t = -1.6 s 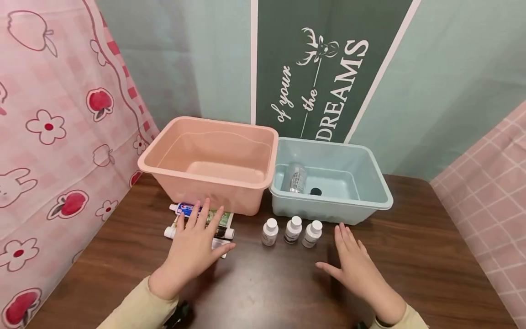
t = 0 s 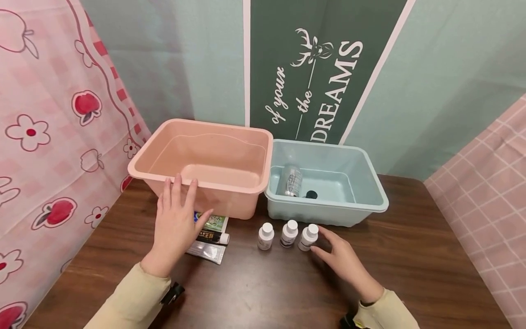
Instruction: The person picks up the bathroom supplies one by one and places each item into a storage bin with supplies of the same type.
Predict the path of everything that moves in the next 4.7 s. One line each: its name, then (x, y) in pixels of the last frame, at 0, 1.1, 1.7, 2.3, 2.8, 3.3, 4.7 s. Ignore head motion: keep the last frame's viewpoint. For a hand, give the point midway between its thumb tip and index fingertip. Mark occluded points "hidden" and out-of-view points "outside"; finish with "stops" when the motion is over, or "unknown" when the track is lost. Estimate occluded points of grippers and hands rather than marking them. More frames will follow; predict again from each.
small white bottle with pale label: (308, 238) (310, 239) (314, 237) (321, 237) (325, 235) (328, 235) (337, 231)
right hand: (320, 240) (316, 240) (320, 239) (327, 239) (331, 237) (333, 239) (347, 234)

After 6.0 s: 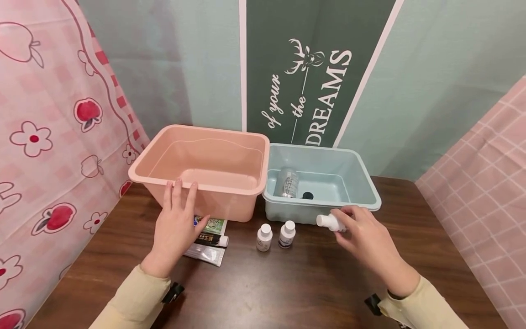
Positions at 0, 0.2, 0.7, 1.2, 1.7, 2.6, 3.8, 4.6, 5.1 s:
small white bottle with pale label: (333, 223) (334, 222) (336, 219) (337, 215) (338, 210) (343, 200) (342, 189) (338, 188) (338, 182)
right hand: (343, 225) (344, 224) (347, 220) (348, 216) (349, 212) (352, 203) (350, 193) (347, 190) (346, 186)

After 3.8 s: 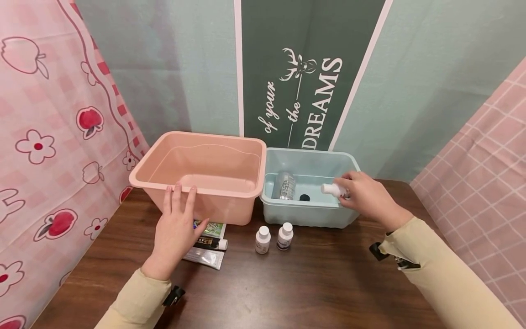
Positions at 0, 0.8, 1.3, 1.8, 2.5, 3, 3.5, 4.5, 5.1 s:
small white bottle with pale label: (337, 190) (333, 189) (333, 183) (332, 179) (330, 173) (328, 170) stops
right hand: (344, 193) (341, 191) (341, 186) (341, 182) (339, 177) (337, 175) (334, 172) (338, 173) (339, 173)

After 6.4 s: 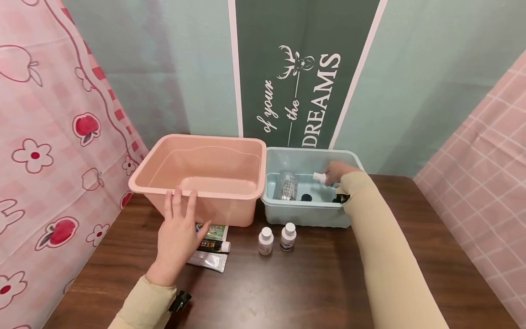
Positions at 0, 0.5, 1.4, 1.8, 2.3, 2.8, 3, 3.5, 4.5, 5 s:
right hand: (334, 184) (331, 183) (333, 175) (331, 180) (336, 177) (335, 171) (336, 171) (332, 170) (338, 173) (337, 178)

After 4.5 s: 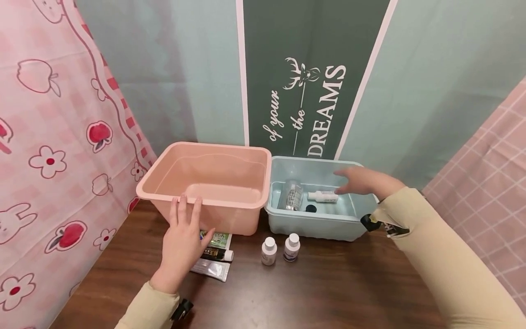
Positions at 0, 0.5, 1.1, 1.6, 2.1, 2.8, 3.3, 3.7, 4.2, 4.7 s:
right hand: (342, 183) (341, 188) (341, 196) (344, 205) (343, 214) (342, 226) (344, 231) (341, 233) (338, 238) (331, 245)

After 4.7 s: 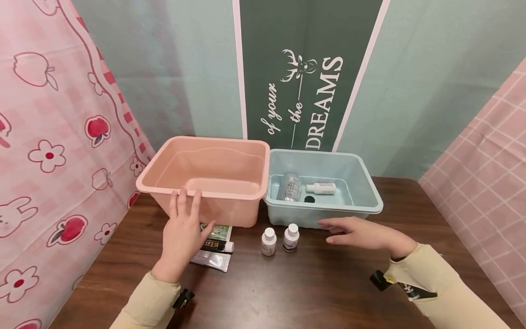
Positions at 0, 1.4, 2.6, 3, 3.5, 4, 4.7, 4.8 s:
right hand: (329, 235) (315, 242) (298, 238) (294, 238) (293, 238) (296, 234) stops

